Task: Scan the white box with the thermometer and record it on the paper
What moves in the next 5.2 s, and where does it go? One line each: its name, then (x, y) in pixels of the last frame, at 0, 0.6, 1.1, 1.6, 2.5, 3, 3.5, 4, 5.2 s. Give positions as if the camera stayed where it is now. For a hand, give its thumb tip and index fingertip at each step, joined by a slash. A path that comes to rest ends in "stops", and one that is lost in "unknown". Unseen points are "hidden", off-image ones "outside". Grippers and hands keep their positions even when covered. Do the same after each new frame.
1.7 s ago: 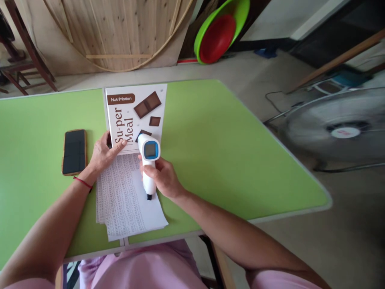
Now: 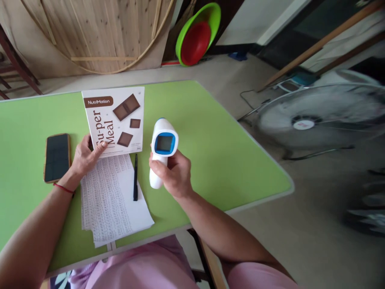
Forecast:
white Super Meal box: (115, 121) (106, 120) (107, 123) stops
white and blue infrared thermometer: (162, 149) (151, 145) (148, 148) (142, 157) stops
black pen: (135, 177) (135, 177) (135, 177) (136, 185) (150, 176) (148, 178) (149, 178) (150, 177) (152, 176)
left hand: (107, 142)/(102, 137) (101, 141)/(93, 131) unknown
right hand: (148, 161)/(152, 158) (148, 156)/(154, 153) (150, 155)/(151, 149) (144, 168)/(142, 172) (129, 175)/(133, 179) stops

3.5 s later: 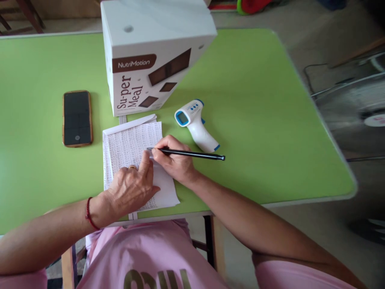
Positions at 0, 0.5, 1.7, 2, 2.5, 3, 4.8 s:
white Super Meal box: (152, 64) (152, 64) (152, 64) (152, 64) (152, 64) (152, 64) (142, 68)
white and blue infrared thermometer: (196, 124) (196, 124) (196, 124) (196, 124) (196, 124) (196, 124) (192, 117)
black pen: (186, 153) (187, 153) (189, 152) (193, 151) (193, 151) (194, 151) (175, 180)
left hand: (154, 187)/(148, 161) (154, 187)/(148, 162) (154, 186)/(148, 161) (154, 186)/(148, 161) (153, 187)/(149, 161) (153, 186)/(149, 160) (120, 114)/(105, 87)
right hand: (153, 149)/(159, 154) (155, 148)/(160, 153) (156, 148)/(161, 154) (157, 147)/(162, 152) (158, 147)/(163, 152) (159, 147)/(163, 152) (177, 130)/(192, 112)

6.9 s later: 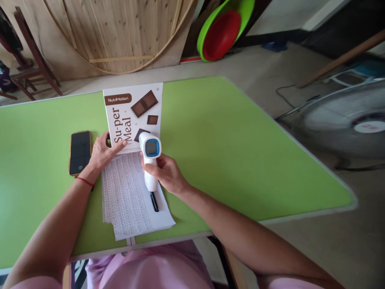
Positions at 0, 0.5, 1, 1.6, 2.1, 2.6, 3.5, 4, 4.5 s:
white Super Meal box: (134, 118) (126, 115) (127, 113) (133, 118) stops
white and blue infrared thermometer: (150, 157) (183, 147) (197, 143) (176, 145) (174, 152) stops
black pen: (154, 201) (154, 201) (154, 201) (154, 201) (154, 201) (166, 172) (175, 169) stops
left hand: (126, 141)/(120, 138) (122, 138)/(114, 132) (120, 137)/(115, 132) unknown
right hand: (143, 165)/(146, 164) (168, 158)/(174, 154) (180, 153)/(186, 149) (170, 154)/(179, 153) (157, 160)/(162, 160) (168, 163)/(162, 153) (152, 170)/(152, 173) stops

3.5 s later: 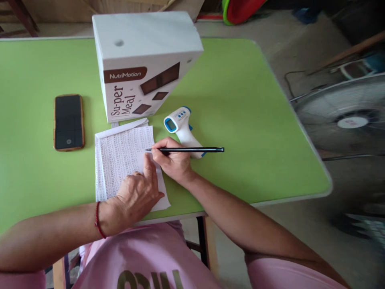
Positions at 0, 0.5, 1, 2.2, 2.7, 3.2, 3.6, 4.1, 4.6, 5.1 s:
black pen: (185, 149) (183, 151) (183, 151) (183, 151) (188, 148) (187, 148) (186, 148) (189, 148) (182, 156) (152, 161)
left hand: (161, 190)/(152, 163) (161, 190)/(152, 163) (161, 190)/(152, 165) (160, 189)/(152, 165) (158, 189)/(152, 165) (160, 191)/(152, 163) (160, 191)/(152, 163) (159, 191)/(151, 163) (159, 190)/(151, 165) (118, 135)/(115, 136)
right hand: (153, 149)/(153, 152) (152, 150)/(152, 153) (151, 150)/(152, 153) (152, 149)/(154, 152) (155, 148)/(156, 151) (155, 148)/(157, 153) (155, 147)/(155, 151) (156, 147)/(156, 151) (165, 137)/(159, 130) (155, 145)/(144, 140)

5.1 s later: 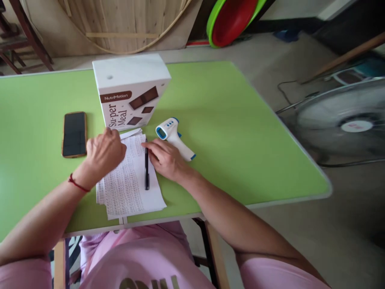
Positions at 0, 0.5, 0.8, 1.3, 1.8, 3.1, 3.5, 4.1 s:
white Super Meal box: (130, 96) (130, 96) (130, 95) (128, 95) (139, 104) (140, 107) (127, 98) (125, 100)
white and blue infrared thermometer: (173, 137) (173, 137) (173, 137) (189, 119) (158, 145) (162, 146) (182, 138) (179, 137)
black pen: (147, 165) (133, 175) stops
left hand: (117, 143)/(115, 144) (118, 128)/(110, 109) (120, 129)/(106, 110) (120, 125)/(118, 122) (124, 129)/(119, 125) (127, 134)/(120, 120) (117, 128)/(103, 106) (114, 127)/(105, 109)
right hand: (150, 151)/(140, 147) (142, 162)/(135, 160) (159, 143)/(163, 133) (177, 130)/(179, 128) (152, 151)/(150, 154) (151, 151)/(154, 150) (167, 145)/(171, 142) (166, 144)/(172, 143)

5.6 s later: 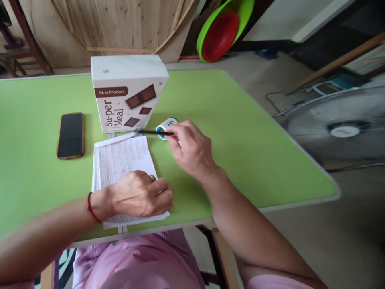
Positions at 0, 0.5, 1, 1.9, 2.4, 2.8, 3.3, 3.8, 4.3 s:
black pen: (155, 132) (180, 146) (175, 152) (173, 153) (174, 153) (175, 152) stops
left hand: (173, 204)/(161, 195) (157, 191)/(146, 181) (156, 191)/(144, 174) (156, 190)/(145, 174) (156, 190)/(146, 174) (156, 189)/(146, 172) (158, 192)/(147, 172) stops
right hand: (166, 137)/(165, 136) (151, 152)/(153, 149) (149, 153)/(153, 158) (147, 155)/(153, 159) (148, 154)/(153, 159) (148, 154)/(154, 159) (149, 153)/(155, 157) stops

